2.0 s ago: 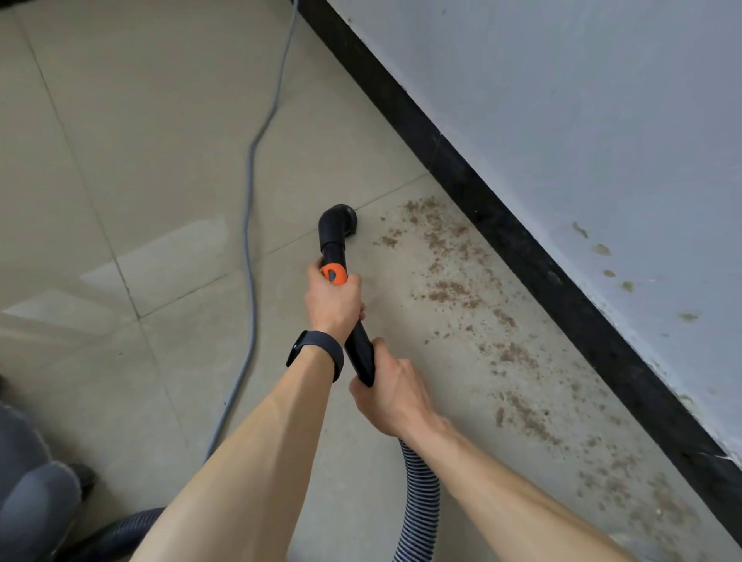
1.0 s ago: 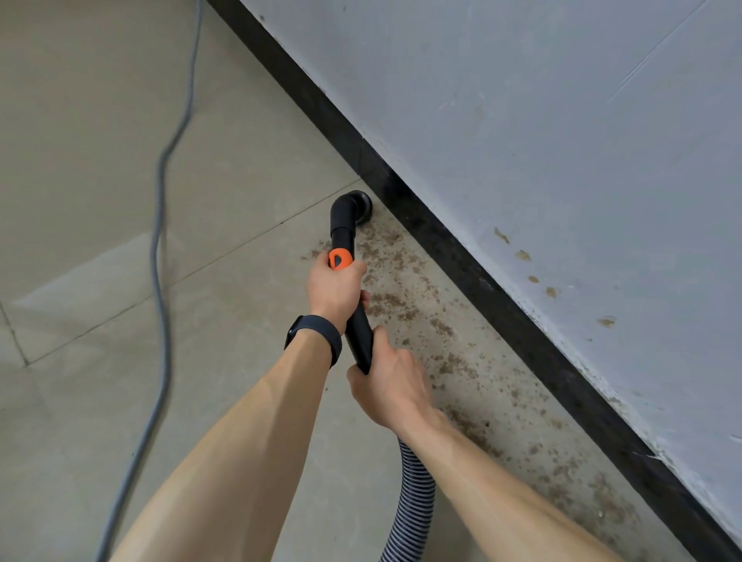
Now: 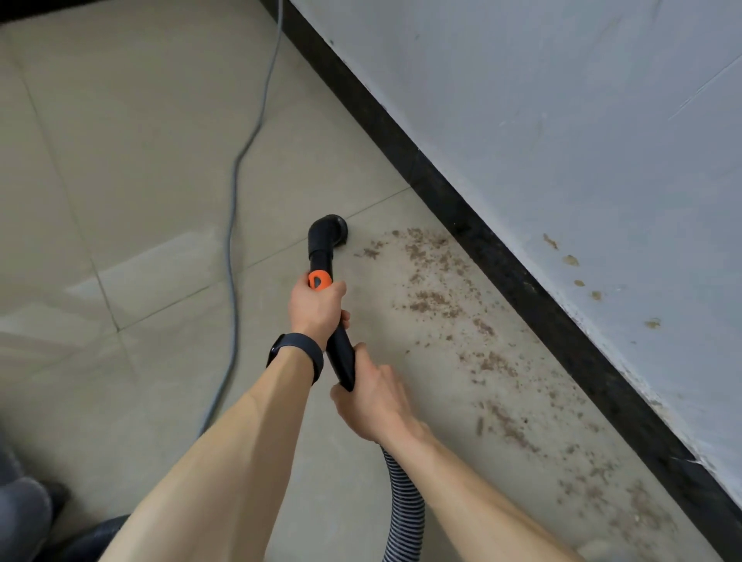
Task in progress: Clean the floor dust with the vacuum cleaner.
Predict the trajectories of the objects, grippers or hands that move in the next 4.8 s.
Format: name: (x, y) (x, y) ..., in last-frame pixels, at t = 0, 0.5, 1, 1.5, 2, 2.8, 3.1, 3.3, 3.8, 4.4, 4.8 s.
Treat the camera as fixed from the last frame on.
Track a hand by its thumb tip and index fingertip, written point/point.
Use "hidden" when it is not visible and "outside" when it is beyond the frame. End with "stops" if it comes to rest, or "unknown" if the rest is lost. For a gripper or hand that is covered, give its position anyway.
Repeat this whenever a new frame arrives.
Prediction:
black vacuum wand with orange button and ribbed hose: (321, 284) (316, 317) (349, 298) (378, 278) (407, 274) (358, 280) (290, 312) (280, 328) (303, 342) (405, 324) (426, 307)
left hand: (338, 289)/(331, 284) (338, 322)/(332, 320) (371, 307)/(361, 305) (397, 290)/(388, 284) (425, 288)/(419, 280) (376, 294)/(369, 289) (312, 324)/(301, 320) (305, 336)/(294, 333) (323, 337)/(304, 331) (423, 324)/(401, 310) (442, 308)/(419, 294)
right hand: (344, 382)/(357, 368) (348, 421)/(361, 403) (369, 398)/(384, 385) (391, 377)/(405, 365) (413, 371)/(427, 359) (376, 380)/(389, 366) (326, 413)/(334, 394) (321, 430)/(331, 408) (337, 445)/(346, 409) (431, 423)/(437, 387) (447, 406)/(452, 377)

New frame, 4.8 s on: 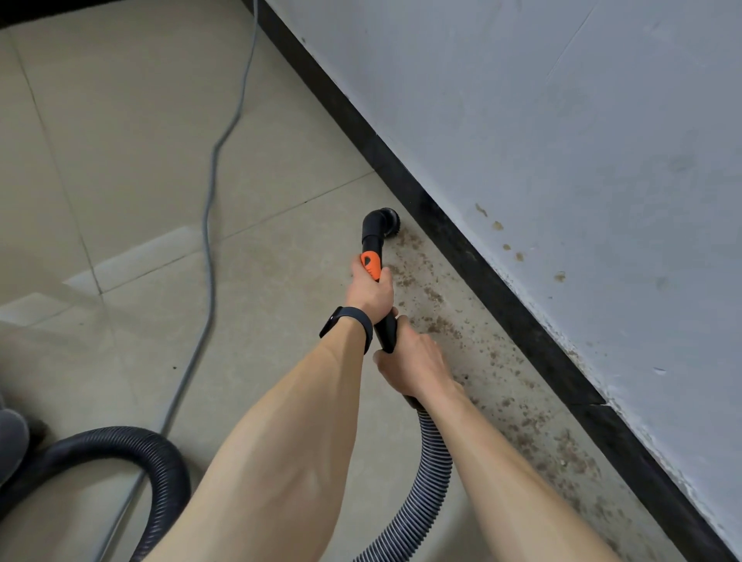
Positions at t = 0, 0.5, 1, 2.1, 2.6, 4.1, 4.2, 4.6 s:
black vacuum wand with orange button and ribbed hose: (371, 268) (399, 269) (291, 306) (338, 308) (364, 299) (307, 317) (303, 328) (328, 347)
left hand: (385, 269)/(369, 260) (410, 270)/(390, 257) (310, 314)/(294, 295) (357, 316)/(341, 305) (379, 308)/(368, 295) (326, 325)/(314, 310) (323, 335)/(311, 323) (346, 354)/(334, 341)
right hand: (385, 353)/(393, 330) (408, 352)/(415, 338) (322, 393)/(330, 369) (357, 401)/(366, 385) (376, 393)/(385, 379) (332, 409)/(343, 390) (332, 422)/(343, 405) (352, 447)/(363, 427)

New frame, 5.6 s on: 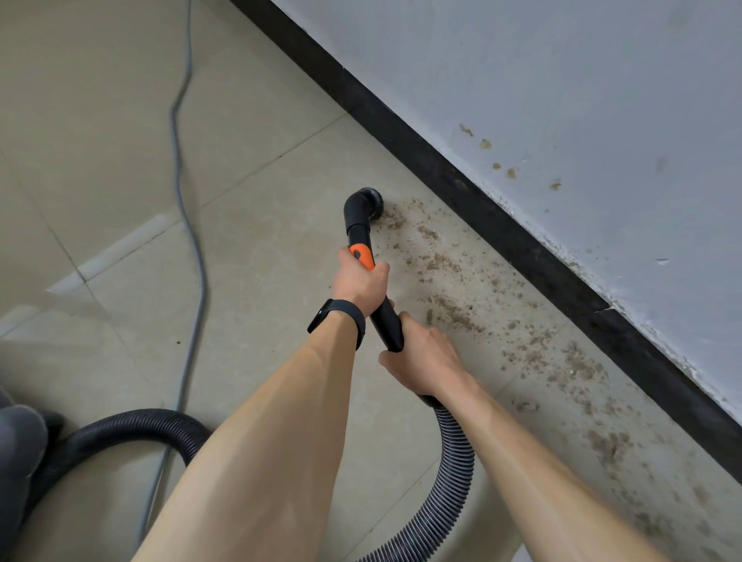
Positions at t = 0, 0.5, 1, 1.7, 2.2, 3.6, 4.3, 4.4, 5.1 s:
black vacuum wand with orange button and ribbed hose: (363, 260) (385, 248) (416, 241) (337, 255) (344, 307) (399, 261) (430, 255) (426, 256) (321, 340)
left hand: (380, 268)/(365, 257) (401, 257)/(385, 246) (429, 250)/(414, 240) (356, 261)/(340, 251) (365, 309)/(345, 300) (414, 267)/(397, 256) (443, 261)/(425, 250) (442, 261)/(425, 253) (342, 341)/(326, 333)
right hand: (389, 352)/(398, 338) (403, 343)/(412, 331) (427, 336)/(432, 324) (370, 344)/(375, 329) (387, 406)/(394, 389) (417, 361)/(419, 346) (446, 349)/(450, 337) (443, 349)/(448, 337) (379, 433)/(385, 416)

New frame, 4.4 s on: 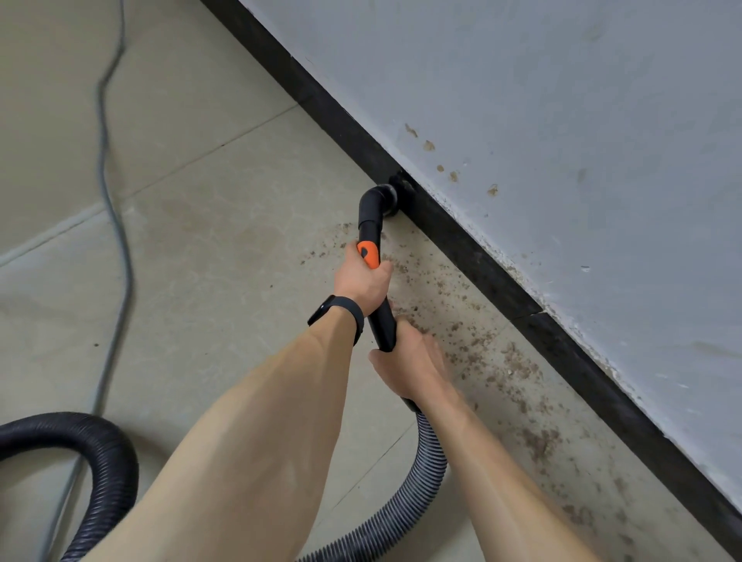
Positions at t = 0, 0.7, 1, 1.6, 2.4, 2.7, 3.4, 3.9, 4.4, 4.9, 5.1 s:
black vacuum wand with orange button and ribbed hose: (369, 257) (252, 343) (252, 368) (303, 328) (337, 289) (354, 280) (378, 268) (282, 323) (320, 317) (347, 312) (356, 308)
left hand: (385, 262)/(370, 253) (275, 344)/(259, 335) (278, 367)/(260, 361) (327, 330)/(306, 323) (359, 296)/(339, 285) (374, 289)/(355, 279) (396, 278)/(378, 267) (308, 327)/(289, 318) (351, 322)/(326, 312) (369, 322)/(350, 309) (376, 316)/(359, 305)
right hand: (382, 352)/(388, 340) (310, 441)/(317, 423) (318, 464)/(319, 442) (346, 430)/(355, 414) (360, 387)/(369, 374) (373, 381)/(381, 370) (385, 368)/(390, 357) (333, 419)/(339, 401) (355, 418)/(363, 402) (377, 415)/(382, 401) (384, 411)/(387, 397)

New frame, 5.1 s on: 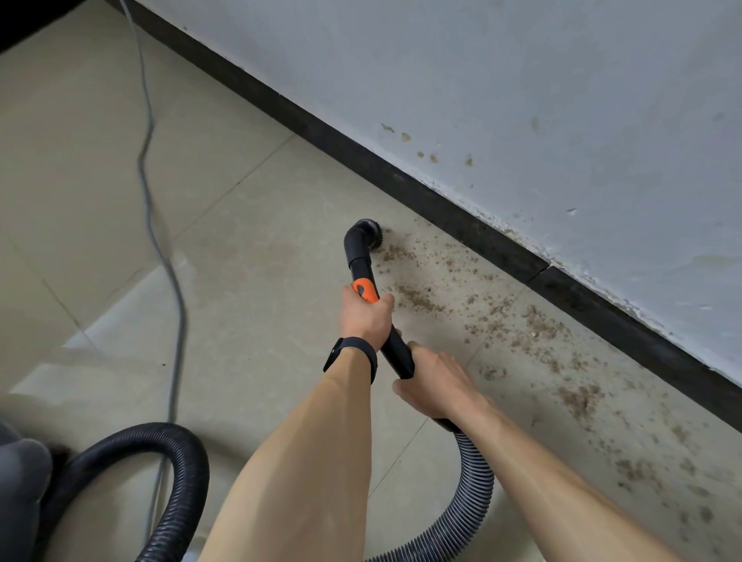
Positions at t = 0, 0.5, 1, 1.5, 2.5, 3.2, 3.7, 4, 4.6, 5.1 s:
black vacuum wand with orange button and ribbed hose: (366, 293) (392, 283) (411, 275) (368, 262) (336, 271) (377, 263) (315, 298) (323, 330) (330, 355) (357, 327)
left hand: (386, 298)/(370, 292) (409, 289)/(394, 283) (428, 283)/(412, 277) (391, 267)/(374, 263) (354, 277)/(341, 277) (395, 273)/(383, 269) (336, 305)/(328, 313) (344, 337)/(333, 342) (353, 357)/(336, 368) (380, 333)/(368, 340)
right hand: (407, 381)/(408, 369) (423, 373)/(426, 363) (436, 367)/(440, 358) (403, 345)/(405, 334) (373, 357)/(375, 345) (402, 352)/(403, 342) (367, 379)/(368, 367) (379, 420)/(380, 401) (394, 426)/(387, 398) (431, 400)/(422, 384)

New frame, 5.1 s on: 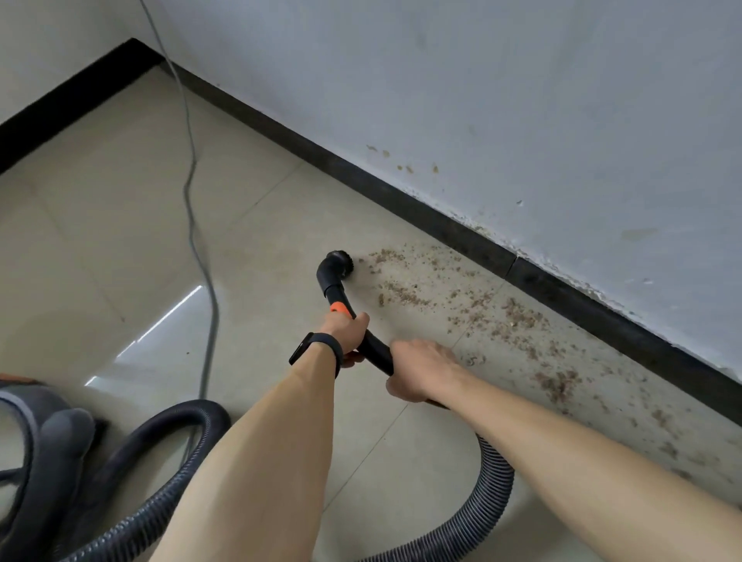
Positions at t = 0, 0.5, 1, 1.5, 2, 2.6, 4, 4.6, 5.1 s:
black vacuum wand with orange button and ribbed hose: (341, 312) (341, 314) (357, 300) (382, 295) (406, 287) (391, 285) (351, 340) (344, 340) (331, 337)
left hand: (362, 318)/(354, 326) (360, 320)/(348, 324) (375, 306)/(358, 309) (400, 303)/(382, 304) (422, 298)/(398, 295) (406, 293)/(388, 295) (364, 343)/(336, 319) (360, 338)/(340, 334) (346, 339)/(331, 333)
right hand: (403, 373)/(398, 362) (387, 384)/(389, 372) (388, 381)/(392, 368) (409, 382)/(411, 372) (426, 378)/(431, 372) (416, 371)/(419, 363) (400, 420)/(400, 405) (397, 418)/(398, 406) (378, 407)/(381, 391)

